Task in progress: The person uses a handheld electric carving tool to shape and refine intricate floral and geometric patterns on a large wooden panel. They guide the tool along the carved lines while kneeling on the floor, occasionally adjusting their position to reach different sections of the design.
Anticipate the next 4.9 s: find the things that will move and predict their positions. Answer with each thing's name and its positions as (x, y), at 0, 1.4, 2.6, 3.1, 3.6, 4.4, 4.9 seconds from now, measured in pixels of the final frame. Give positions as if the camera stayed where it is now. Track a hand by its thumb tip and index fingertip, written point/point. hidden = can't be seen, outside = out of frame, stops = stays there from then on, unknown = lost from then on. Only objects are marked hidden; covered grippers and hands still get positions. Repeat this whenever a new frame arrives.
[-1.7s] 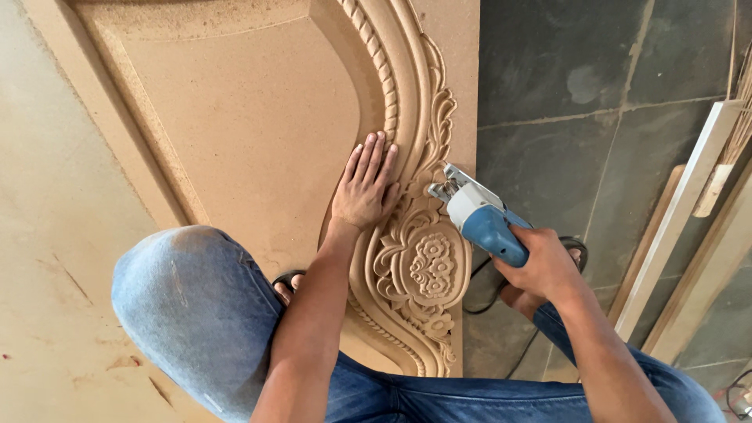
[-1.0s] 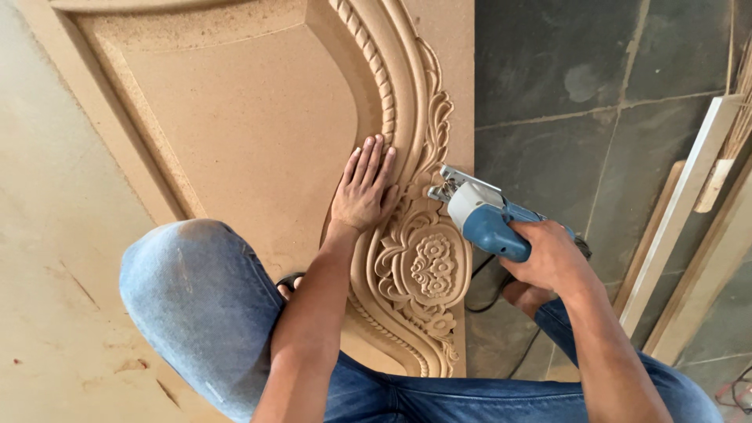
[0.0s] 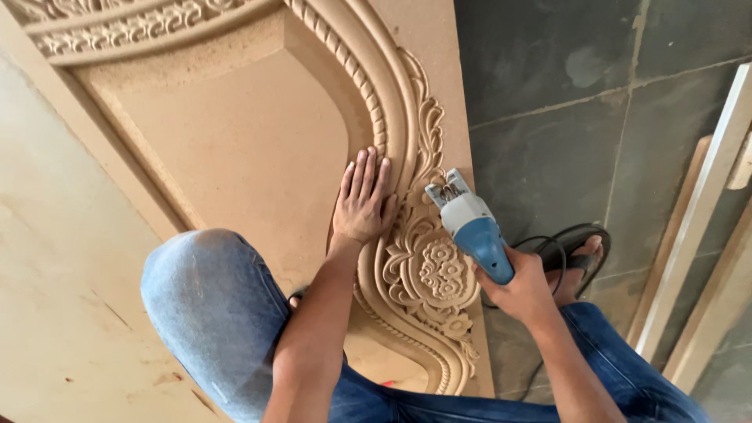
right hand: (476, 268)/(484, 255) (466, 261)/(472, 257) (454, 255)/(459, 252) (456, 251)/(462, 246) (461, 253)/(464, 249) (467, 251)/(472, 248) (471, 249)/(479, 250)

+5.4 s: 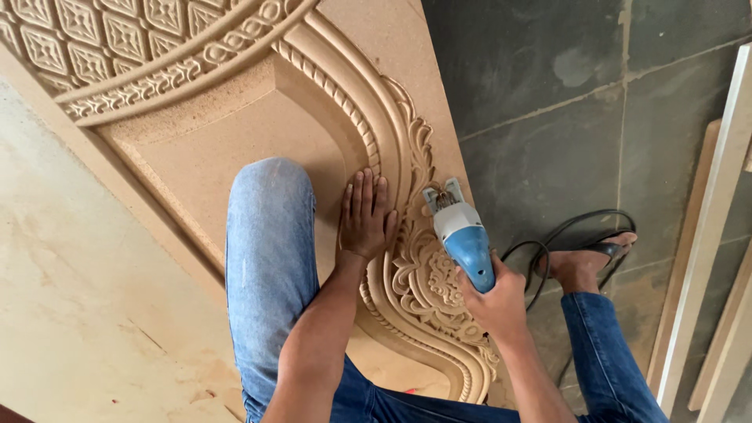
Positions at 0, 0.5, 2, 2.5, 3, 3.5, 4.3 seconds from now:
blue and grey electric jigsaw: (463, 235) (465, 232) (468, 220) (468, 220) (467, 217) (467, 224) (470, 228)
right hand: (461, 267)/(469, 264) (467, 264)/(476, 263) (478, 254)/(494, 249) (482, 253)/(495, 242) (484, 251)/(495, 239) (474, 261)/(482, 250) (474, 267)/(486, 262)

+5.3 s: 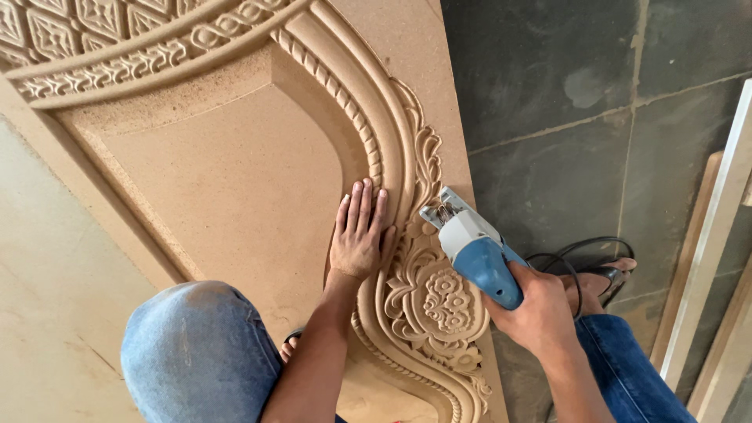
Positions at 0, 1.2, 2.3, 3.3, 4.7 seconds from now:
blue and grey electric jigsaw: (475, 250) (471, 251) (451, 250) (445, 253) (433, 255)
left hand: (391, 226)/(380, 189) (389, 227)/(376, 190) (397, 214)/(396, 205) (394, 204)/(391, 201) (389, 203)/(398, 190)
right hand: (485, 289)/(504, 284) (475, 289)/(486, 282) (458, 289)/(468, 275) (448, 290)/(457, 286) (418, 289)/(425, 292)

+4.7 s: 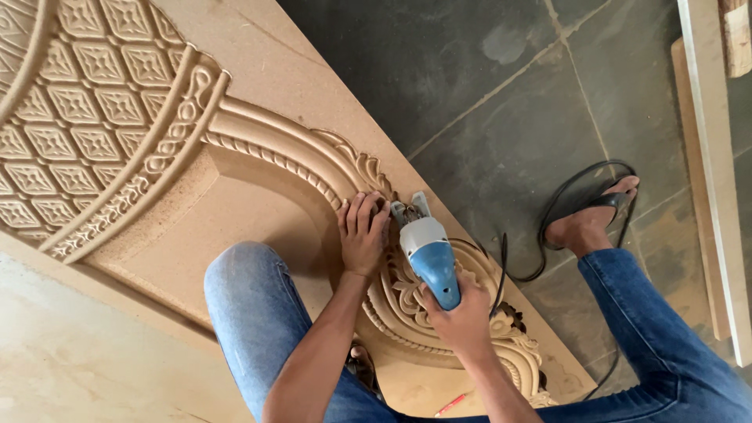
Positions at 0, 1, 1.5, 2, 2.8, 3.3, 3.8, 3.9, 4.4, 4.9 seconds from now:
blue and grey electric jigsaw: (429, 253) (430, 250) (430, 248) (434, 242) (428, 239) (432, 236) (437, 234) (440, 233) (439, 229) (441, 225)
left hand: (385, 217)/(387, 203) (386, 214)/(388, 202) (387, 214)/(386, 199) (388, 214)/(385, 202) (387, 229)/(382, 204) (381, 235)/(388, 203) (384, 230)/(388, 207) (385, 231)/(390, 209) (389, 234)/(391, 210) (390, 227)/(390, 205)
right hand: (425, 287)/(434, 288) (428, 286)/(432, 281) (426, 282)/(433, 285) (437, 278)/(445, 269) (440, 271)/(448, 262) (443, 270)/(454, 265) (455, 265)/(467, 260) (457, 265)/(470, 256) (454, 257)/(468, 245) (458, 256)/(472, 247)

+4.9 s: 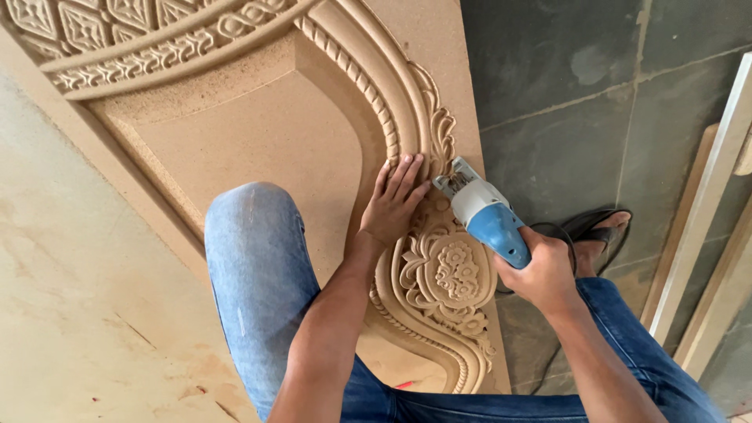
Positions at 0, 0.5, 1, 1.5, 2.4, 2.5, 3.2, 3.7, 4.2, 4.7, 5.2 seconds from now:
left hand: (416, 202)/(425, 180) (414, 201)/(425, 178) (413, 197)/(425, 176) (412, 200)/(423, 176) (411, 200)/(423, 179) (410, 200)/(423, 178) (410, 199)/(422, 176) (412, 197)/(421, 174) (409, 194)/(418, 176) (424, 181)/(425, 174) (425, 173)/(423, 169)
right hand: (497, 248)/(511, 243) (498, 245)/(512, 233) (500, 244)/(514, 238) (494, 244)/(509, 241) (496, 240)/(508, 231) (495, 240)/(508, 233) (495, 240)/(509, 235) (491, 237)/(505, 228) (488, 241)/(500, 235) (488, 240)/(498, 234) (484, 248)/(493, 225)

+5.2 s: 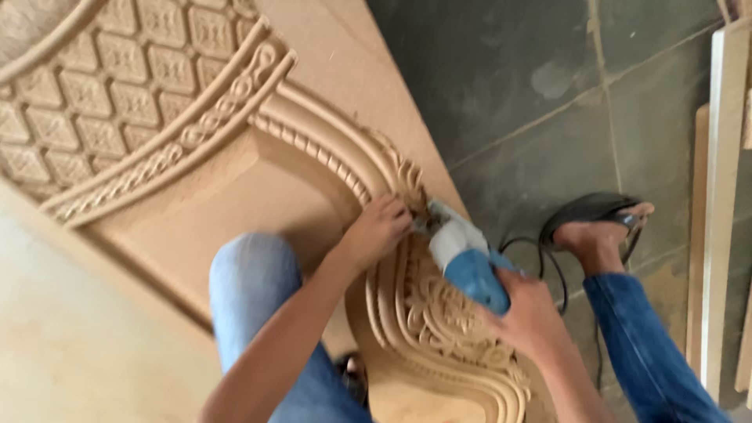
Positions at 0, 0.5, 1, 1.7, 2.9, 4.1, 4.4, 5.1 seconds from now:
blue and grey electric jigsaw: (468, 260) (472, 266) (470, 263) (471, 266) (451, 274) (439, 276) stops
right hand: (479, 302)/(487, 275) (480, 315)/(488, 278) (475, 302)/(488, 287) (478, 312)/(492, 285) (448, 317)/(456, 317) (431, 321)/(435, 313) (427, 318)/(430, 311) (426, 320)/(428, 320)

